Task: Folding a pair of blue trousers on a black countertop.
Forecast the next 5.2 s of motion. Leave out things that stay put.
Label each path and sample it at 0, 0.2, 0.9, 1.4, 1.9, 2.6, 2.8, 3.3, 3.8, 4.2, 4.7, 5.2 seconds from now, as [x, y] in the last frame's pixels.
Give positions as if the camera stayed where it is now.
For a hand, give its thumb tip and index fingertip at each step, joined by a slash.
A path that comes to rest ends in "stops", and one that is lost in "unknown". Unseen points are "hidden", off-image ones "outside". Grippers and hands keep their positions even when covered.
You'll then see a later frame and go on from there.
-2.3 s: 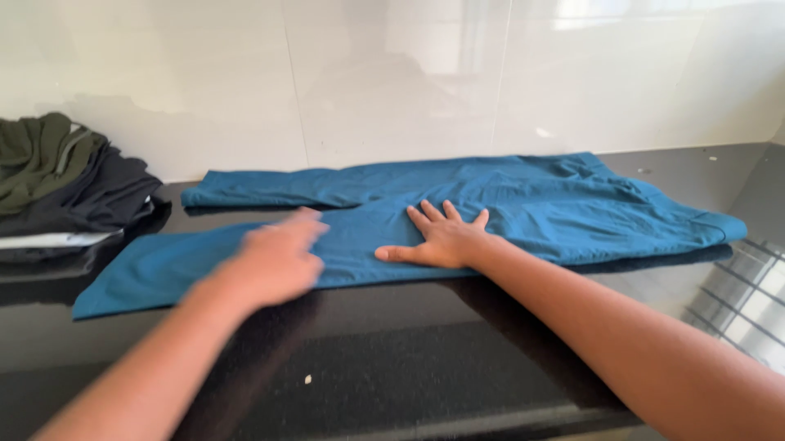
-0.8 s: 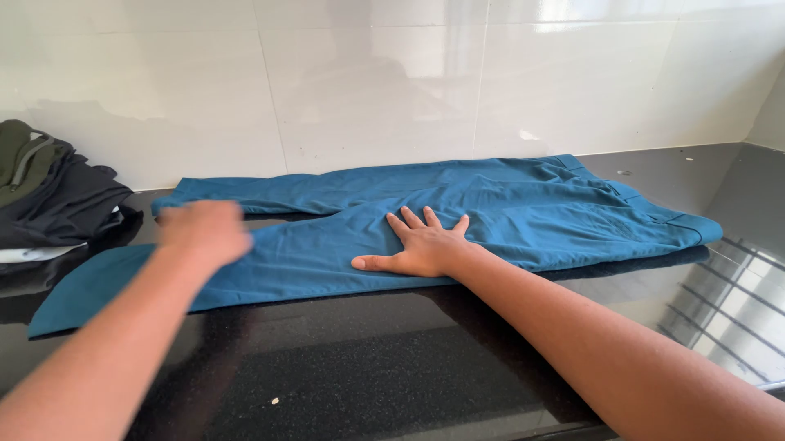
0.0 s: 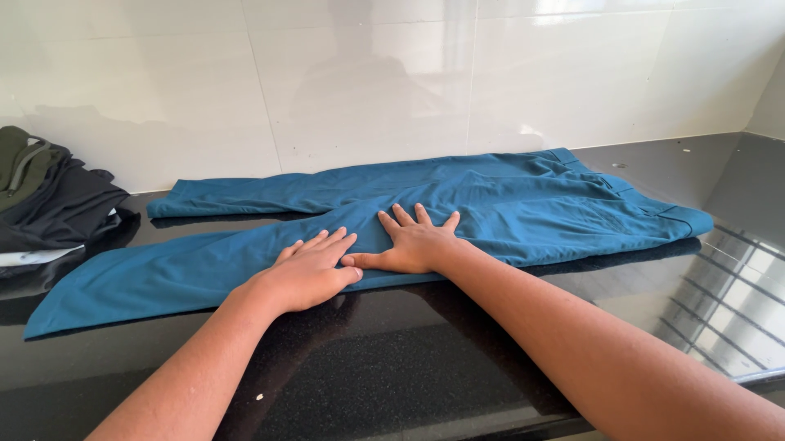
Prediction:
blue trousers: [383, 208] [383, 208] [383, 208] [383, 208] [383, 208] [376, 210] [385, 201] [408, 195] [405, 197] [404, 204] [398, 201] [400, 207]
left hand: [357, 271]/[351, 235] [343, 263]/[343, 233] [231, 272]/[214, 238] [140, 264]/[90, 255] [380, 237]/[384, 195] [430, 282]/[417, 247] [414, 265]/[401, 265] [414, 246]/[405, 258] [435, 261]/[404, 252] [392, 260]/[387, 245] [364, 197]/[351, 206] [371, 240]/[367, 207]
right hand: [351, 268]/[382, 216] [350, 265]/[382, 215] [348, 265]/[381, 215] [345, 269]/[379, 216] [354, 259]/[375, 211] [428, 252]/[421, 216] [442, 242]/[430, 221] [464, 259]/[428, 237] [565, 238]/[493, 202] [587, 229]/[563, 226] [562, 181]/[581, 177] [621, 239]/[568, 209]

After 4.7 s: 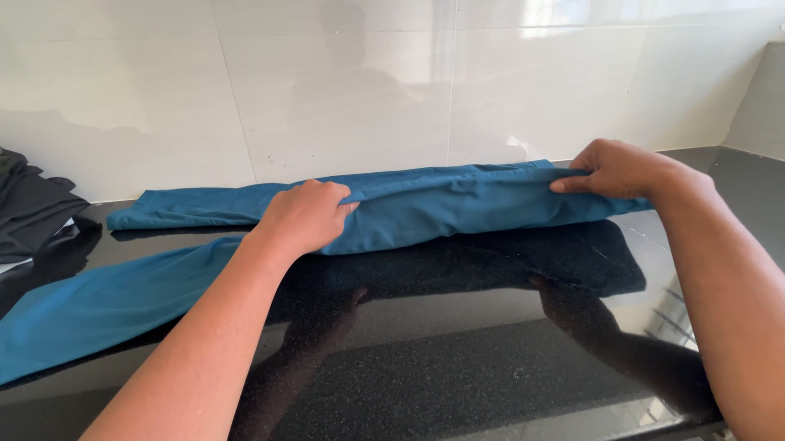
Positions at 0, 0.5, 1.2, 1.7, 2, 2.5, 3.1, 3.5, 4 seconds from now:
blue trousers: [386, 214] [388, 220] [394, 229] [385, 252] [380, 250] [368, 259] [349, 241] [352, 234] [359, 233]
left hand: [352, 209]/[338, 218] [358, 253]/[355, 218] [357, 265]/[361, 237] [355, 296]/[357, 260] [338, 295]/[353, 268] [281, 251]/[277, 260] [312, 245]/[308, 233] [309, 245]/[311, 236] [306, 237]/[310, 219]
right hand: [552, 194]/[570, 190] [611, 253]/[557, 221] [614, 256]/[569, 230] [665, 277]/[583, 258] [696, 262]/[625, 248] [659, 157]/[644, 146] [572, 178]/[571, 164] [574, 182]/[567, 185] [576, 202]/[570, 176]

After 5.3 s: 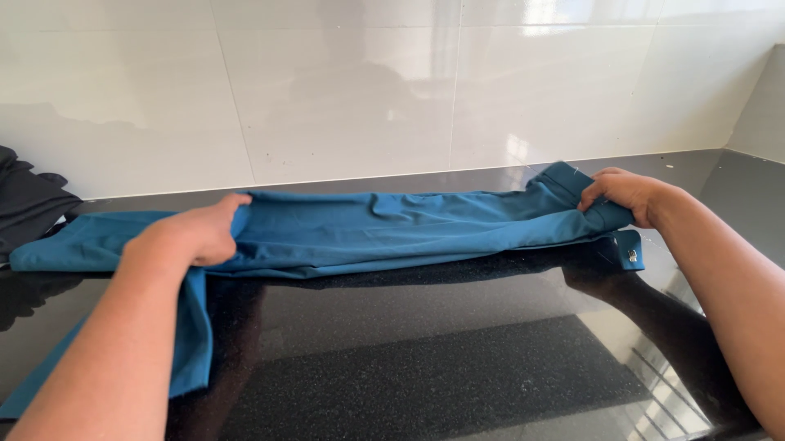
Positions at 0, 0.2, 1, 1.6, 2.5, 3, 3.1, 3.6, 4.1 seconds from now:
blue trousers: [343, 233] [342, 232] [333, 239] [357, 242] [360, 225] [361, 220] [362, 217] [384, 219] [383, 217]
left hand: [207, 252]/[246, 203] [171, 247]/[204, 191] [101, 224]/[101, 230] [287, 214]/[257, 232] [357, 224]/[334, 267] [391, 244]/[373, 267] [400, 239]/[363, 275] [371, 211]/[362, 231] [419, 236]/[373, 208]
right hand: [581, 205]/[575, 196] [561, 192]/[572, 201] [577, 204]/[586, 201] [575, 194]/[598, 180] [560, 175]/[561, 182] [558, 192]/[551, 186] [559, 187]/[553, 184] [556, 186]/[561, 190] [557, 170]/[553, 185]

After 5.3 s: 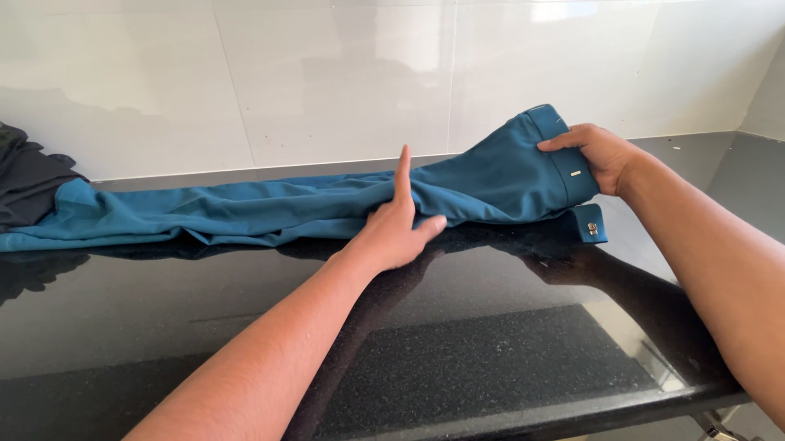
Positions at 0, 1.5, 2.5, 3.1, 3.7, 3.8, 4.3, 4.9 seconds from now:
blue trousers: [350, 206] [337, 212] [338, 213] [334, 215] [336, 205] [337, 201] [347, 244] [338, 203]
left hand: [438, 214]/[400, 150] [416, 201]/[381, 168] [437, 230]/[415, 197] [437, 212]/[436, 209] [416, 274]/[422, 212] [423, 268]/[428, 210] [400, 195]/[400, 201] [391, 248]/[396, 221]
right hand: [542, 147]/[535, 153] [535, 177]/[537, 188] [534, 176]/[545, 186] [530, 177]/[544, 185] [528, 169]/[540, 178] [528, 170]/[540, 179] [524, 177]/[538, 178] [539, 172]/[546, 163]

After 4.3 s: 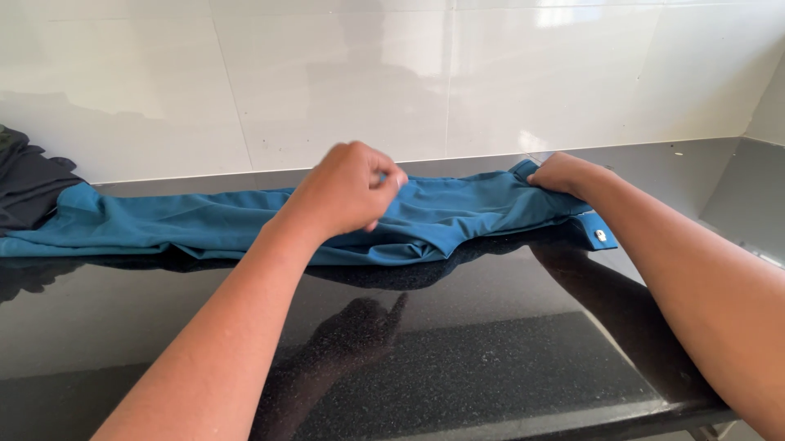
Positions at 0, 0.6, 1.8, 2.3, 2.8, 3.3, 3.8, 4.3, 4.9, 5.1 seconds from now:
blue trousers: [350, 243] [341, 201] [339, 204] [338, 210] [330, 210] [329, 210] [329, 208] [329, 211] stops
left hand: [405, 195]/[404, 200] [394, 247]/[400, 221] [402, 244]/[408, 217] [414, 238]/[412, 216] [424, 245]/[437, 225] [431, 234]/[443, 218] [401, 249]/[451, 213] [408, 241]/[484, 206] [425, 237]/[441, 226] [431, 213]/[445, 211]
right hand: [529, 178]/[543, 180] [544, 173]/[552, 164] [520, 186]/[530, 160] [510, 195]/[532, 173] [512, 191]/[546, 172] [511, 192]/[539, 173] stops

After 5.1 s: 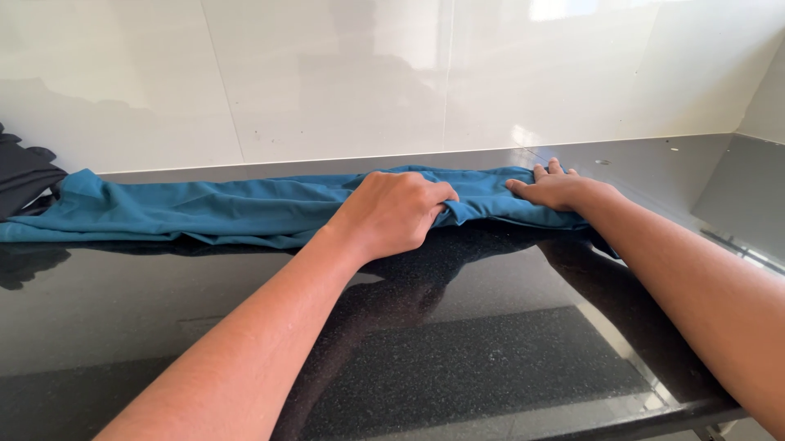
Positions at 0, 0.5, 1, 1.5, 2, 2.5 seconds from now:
left hand: [431, 205]/[445, 203] [423, 238]/[459, 216] [437, 202]/[468, 195] [439, 209]/[430, 241] [455, 197]/[443, 221] [467, 212]/[444, 234]

